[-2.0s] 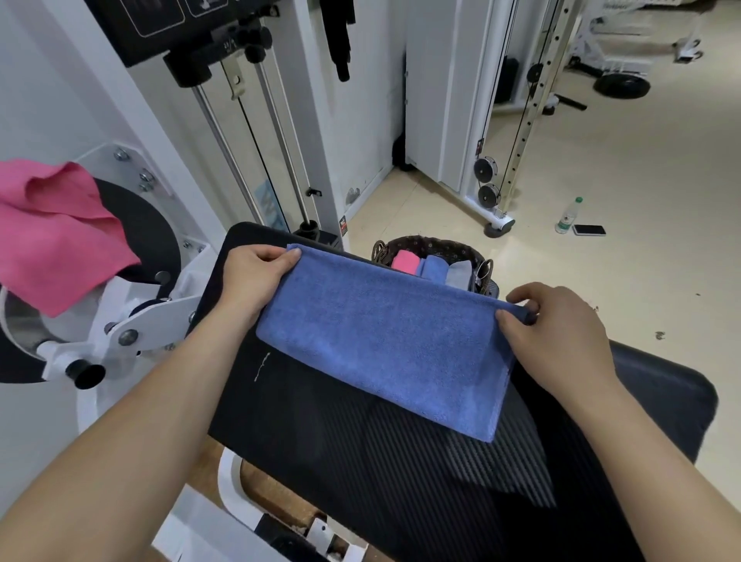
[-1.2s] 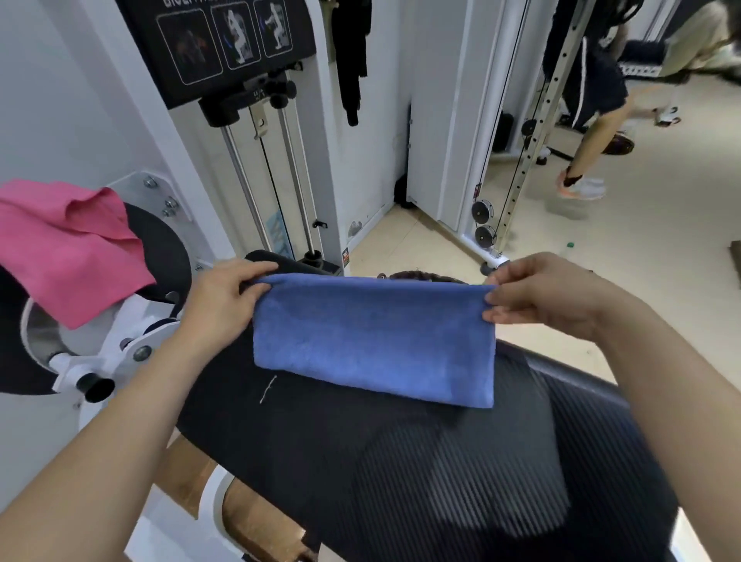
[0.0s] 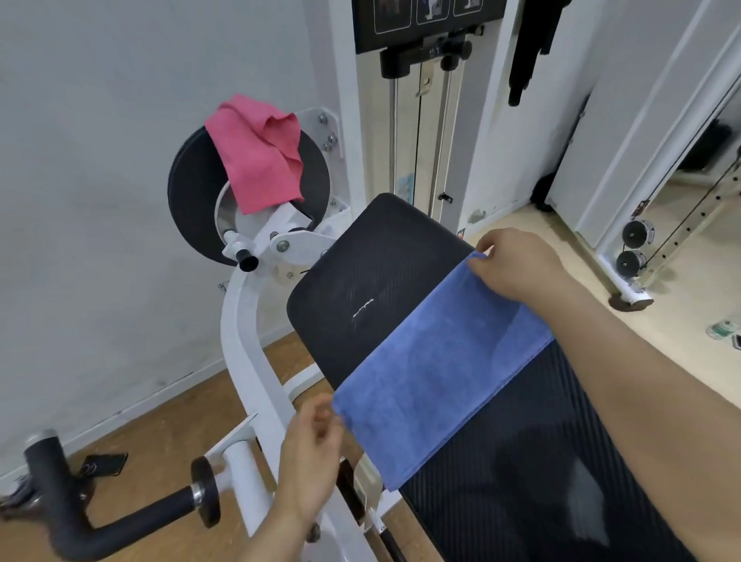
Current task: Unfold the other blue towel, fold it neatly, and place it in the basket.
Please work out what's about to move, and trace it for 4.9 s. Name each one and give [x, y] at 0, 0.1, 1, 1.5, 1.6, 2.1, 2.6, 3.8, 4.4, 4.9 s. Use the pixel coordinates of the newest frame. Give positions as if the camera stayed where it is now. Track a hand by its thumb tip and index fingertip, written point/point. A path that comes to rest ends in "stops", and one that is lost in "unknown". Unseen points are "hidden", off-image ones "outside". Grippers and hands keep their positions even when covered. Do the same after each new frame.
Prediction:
blue towel: [440, 371] [436, 371] [462, 342] [448, 355] [444, 356] [410, 368] [430, 350] [424, 359] stops
left hand: [344, 410]/[339, 397] [335, 394]/[334, 393] [385, 398]/[377, 358] [353, 400]/[352, 396] [345, 401]/[344, 405] [323, 390]/[318, 368] [313, 416]/[340, 353] [418, 358]/[418, 351] [413, 311]/[413, 308] [417, 300]/[413, 297]
right hand: [478, 254]/[485, 255] [470, 251]/[483, 254] [407, 359]/[397, 323] [391, 415]/[391, 384] [392, 422]/[388, 387] [376, 439]/[407, 387] [374, 418]/[371, 372] [414, 395]/[424, 373] [474, 344]/[475, 344] [481, 333]/[485, 341]

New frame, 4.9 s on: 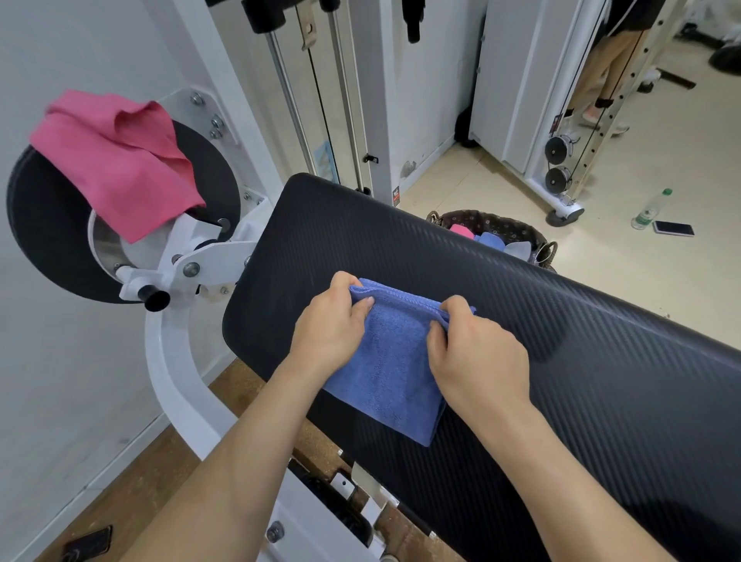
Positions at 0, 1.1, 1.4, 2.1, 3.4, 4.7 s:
blue towel: [391, 362] [400, 354] [409, 354] [405, 334] [425, 454] [437, 410]
left hand: [364, 292]/[359, 289] [425, 382]/[419, 296] [432, 389]/[417, 293] [381, 414]/[394, 347] [399, 495]/[407, 451] [399, 435]/[402, 390]
right hand: [441, 313]/[448, 319] [422, 356]/[411, 336] [418, 385]/[439, 328] [401, 420]/[394, 361] [468, 433]/[472, 438] [487, 444]/[475, 403]

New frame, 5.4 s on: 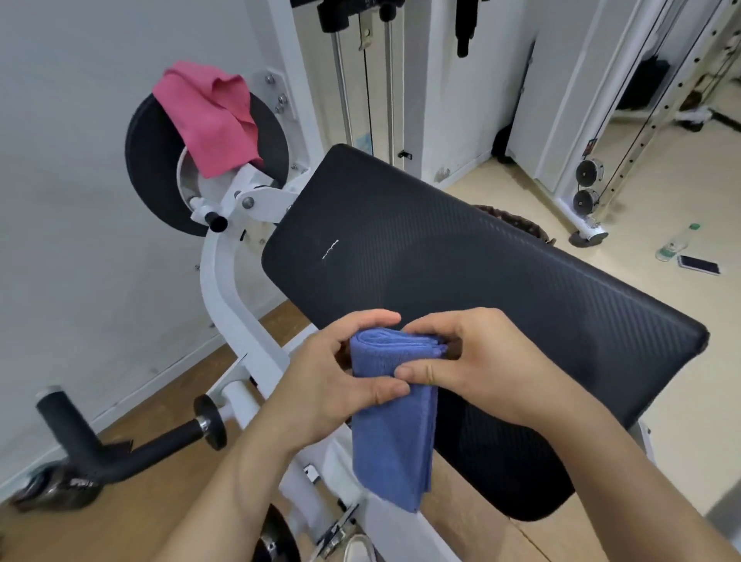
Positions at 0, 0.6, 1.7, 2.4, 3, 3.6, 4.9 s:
blue towel: [394, 419] [407, 546] outside outside outside [543, 196] [473, 246]
left hand: [408, 389]/[399, 315] outside unknown
right hand: [394, 370]/[393, 344] outside unknown

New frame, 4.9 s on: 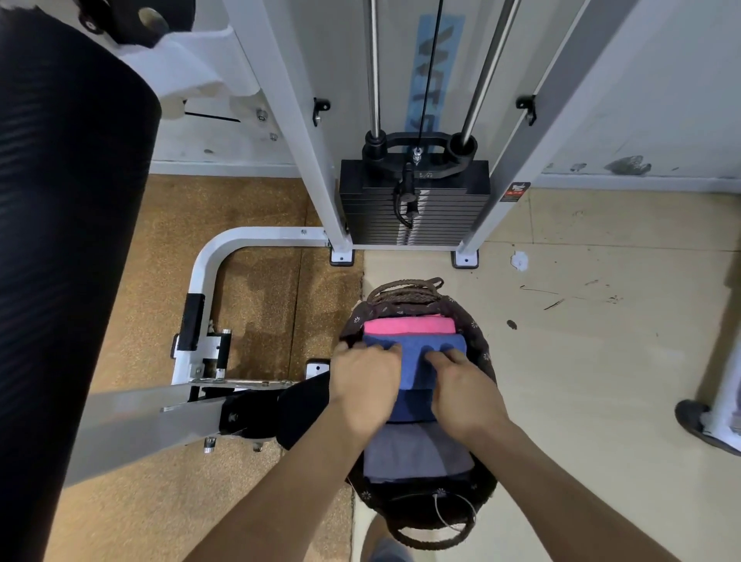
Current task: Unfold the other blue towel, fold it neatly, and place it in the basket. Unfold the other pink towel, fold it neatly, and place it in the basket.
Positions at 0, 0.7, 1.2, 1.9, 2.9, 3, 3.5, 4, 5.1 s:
blue towel: [415, 359] [413, 359] [418, 366] [429, 368] stops
left hand: [376, 378]/[388, 358] [362, 375]/[375, 340] [397, 451]/[392, 404] unknown
right hand: [442, 382]/[426, 344] [450, 375]/[450, 345] [511, 421]/[483, 410] unknown

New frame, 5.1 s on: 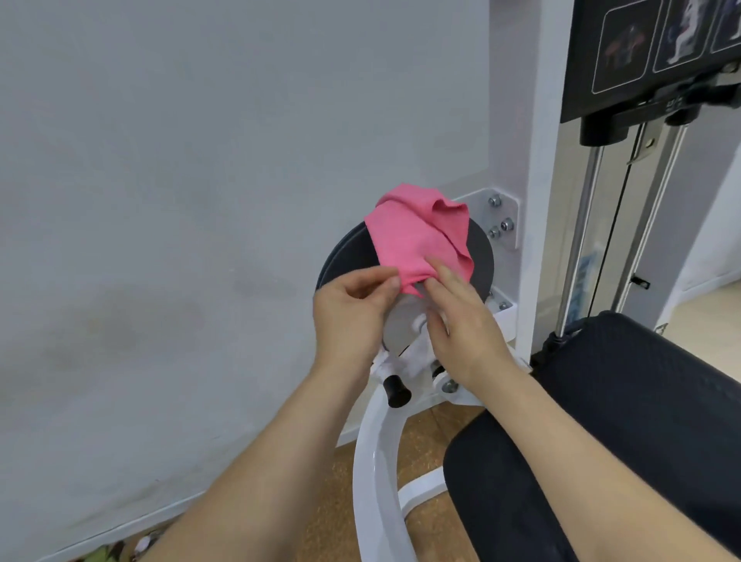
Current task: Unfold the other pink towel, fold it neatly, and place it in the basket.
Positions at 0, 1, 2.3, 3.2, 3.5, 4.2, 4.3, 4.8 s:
pink towel: [420, 235] hidden hidden outside outside outside outside outside

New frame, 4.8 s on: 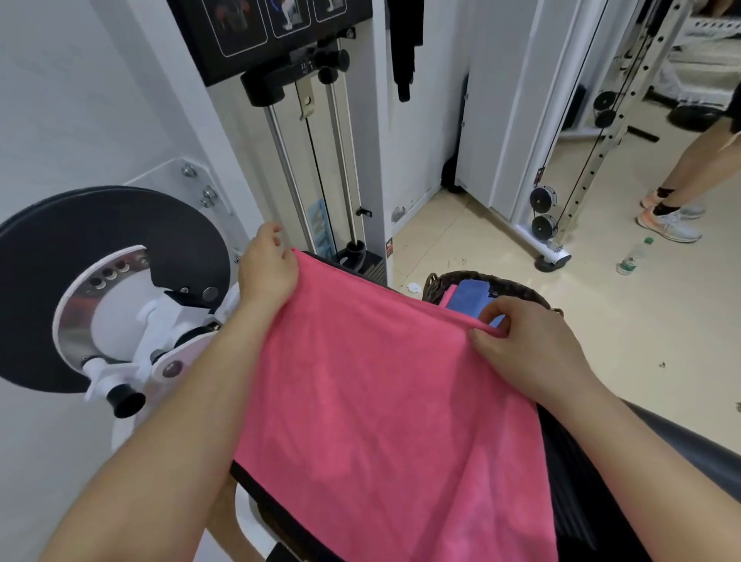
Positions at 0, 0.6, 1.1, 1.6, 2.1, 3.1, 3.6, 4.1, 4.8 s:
pink towel: [394, 423] [386, 432] [420, 484] [412, 500] [507, 535] outside [490, 519] [440, 468] [468, 512]
left hand: [283, 251]/[281, 229] outside outside outside outside outside [343, 358]/[349, 334] [309, 261]/[312, 259] outside
right hand: [477, 329]/[474, 327] outside/[590, 521] outside [556, 541]/[550, 520] outside outside [560, 415]/[537, 377] [531, 356]/[531, 366] outside

